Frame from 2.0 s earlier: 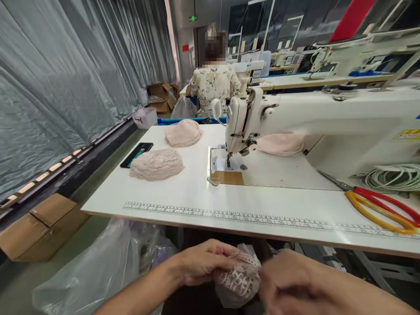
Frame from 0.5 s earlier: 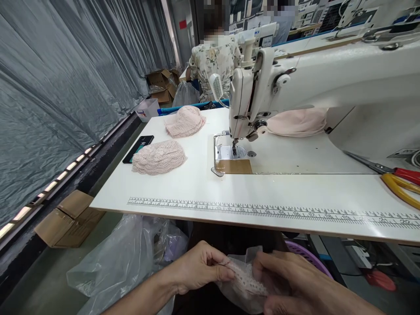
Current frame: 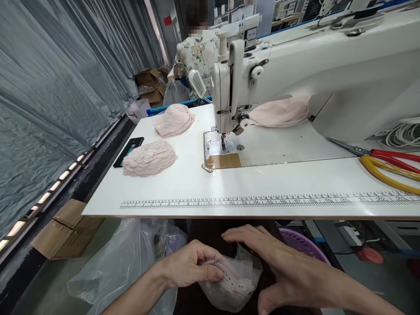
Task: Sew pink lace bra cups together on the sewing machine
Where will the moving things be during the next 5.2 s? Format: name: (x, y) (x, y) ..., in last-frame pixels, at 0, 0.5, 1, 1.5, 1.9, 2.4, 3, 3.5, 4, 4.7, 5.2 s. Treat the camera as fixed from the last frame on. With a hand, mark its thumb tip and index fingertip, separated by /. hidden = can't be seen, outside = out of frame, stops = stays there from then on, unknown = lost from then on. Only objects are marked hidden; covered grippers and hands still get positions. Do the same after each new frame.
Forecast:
pink lace bra cup with mesh lining: (233, 280) (228, 273) (224, 271) (233, 283) (219, 269) (215, 258) (232, 281) (234, 278) (230, 272) (224, 269) (230, 267)
left hand: (227, 275)/(239, 275) (217, 262)/(220, 266) (213, 275)/(210, 272) (225, 292)/(225, 285) (219, 269)/(210, 266) (204, 248)/(198, 238) (229, 302)/(215, 282) (235, 296)/(225, 278) (231, 278)/(229, 274) (220, 268)/(222, 272) (227, 274)/(225, 268)
right hand: outside/(228, 243) (240, 272)/(248, 282) (243, 278)/(245, 284) (255, 294)/(253, 293) (241, 255)/(229, 249) (218, 256)/(215, 267) (231, 277)/(226, 280) (231, 267)/(236, 279) (232, 264)/(238, 274) (230, 259)/(240, 258) (229, 258)/(235, 264)

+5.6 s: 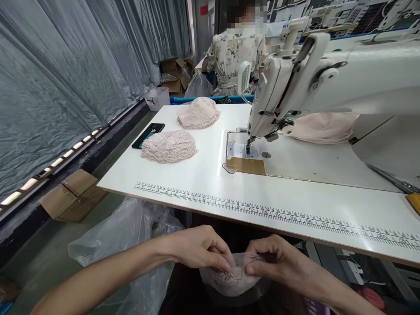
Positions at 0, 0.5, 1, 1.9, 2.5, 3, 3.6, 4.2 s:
left hand: (232, 272)/(238, 276) (232, 275)/(239, 276) (240, 282)/(243, 278) (239, 284)/(237, 274) (241, 288)/(237, 275) (233, 274)/(234, 271) (222, 291)/(226, 281) (215, 276)/(224, 278)
right hand: (243, 272)/(249, 278) (244, 264)/(259, 276) (245, 279)/(254, 283) (244, 279)/(253, 276) (243, 280)/(243, 278) (240, 279)/(250, 285) (248, 276)/(255, 281) (250, 276)/(262, 283)

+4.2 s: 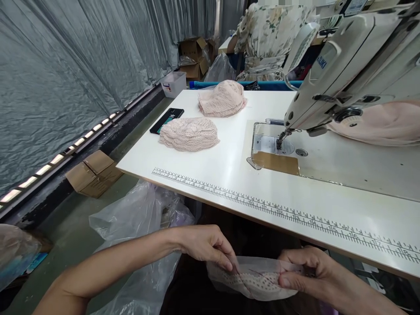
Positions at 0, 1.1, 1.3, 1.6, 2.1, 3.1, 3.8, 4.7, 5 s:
pink lace bra cup with mesh lining: (254, 278) (264, 279) (264, 279) (266, 281) (266, 279) (262, 278) (256, 276) (250, 275) (245, 272)
left hand: (233, 273)/(243, 276) (248, 284)/(252, 277) (254, 294)/(256, 282) (269, 293)/(262, 282) (261, 303)/(256, 279) (251, 290)/(246, 278) (243, 289)/(243, 278) (250, 286)/(241, 278) (249, 285)/(242, 277)
right hand: (274, 280)/(285, 289) (268, 291)/(279, 295) (265, 288)/(280, 294) (265, 287)/(277, 295) (264, 281)/(273, 295) (267, 283)/(275, 295) (259, 277)/(272, 284) (255, 280)/(257, 285) (249, 271)/(256, 284)

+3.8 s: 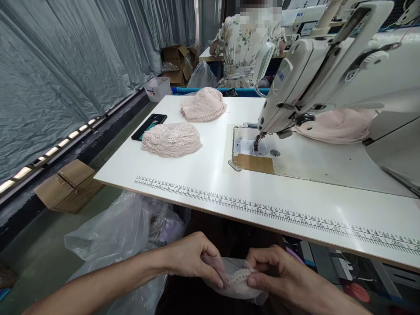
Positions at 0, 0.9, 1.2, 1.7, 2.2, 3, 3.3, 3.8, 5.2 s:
pink lace bra cup with mesh lining: (238, 279) (235, 281) (231, 279) (205, 195) (181, 118) (202, 107) stops
pink lace bra cup: (171, 139) (171, 139) (171, 139) (171, 139) (171, 139) (171, 139) (171, 139) (170, 142) (173, 127)
right hand: (243, 279)/(256, 283) (240, 282)/(243, 287) (235, 274)/(242, 285) unknown

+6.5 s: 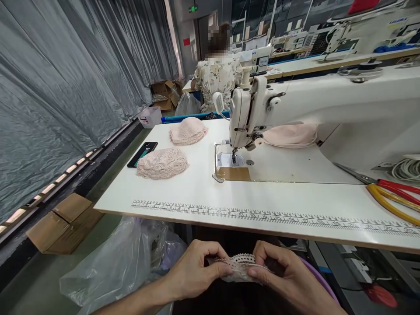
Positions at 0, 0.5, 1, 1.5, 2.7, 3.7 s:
pink lace bra cup: (240, 267) (236, 274) (240, 273) (245, 280) (235, 283) (238, 287)
left hand: (230, 267)/(230, 270) (230, 281)/(233, 252) (236, 288)/(235, 241) (226, 268)/(241, 239) (234, 274)/(231, 277) (241, 270)/(239, 275)
right hand: (247, 262)/(265, 275) (239, 259)/(257, 271) (233, 256)/(250, 263) (234, 263)/(253, 268) (238, 268)/(246, 278) (237, 264)/(248, 275)

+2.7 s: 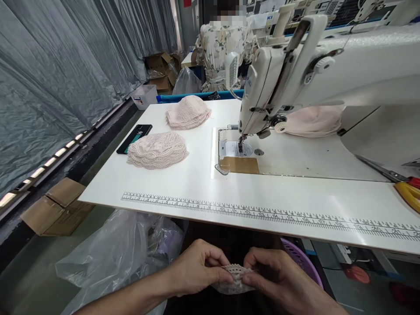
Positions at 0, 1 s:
left hand: (239, 281)/(234, 282) (246, 277)/(242, 279)

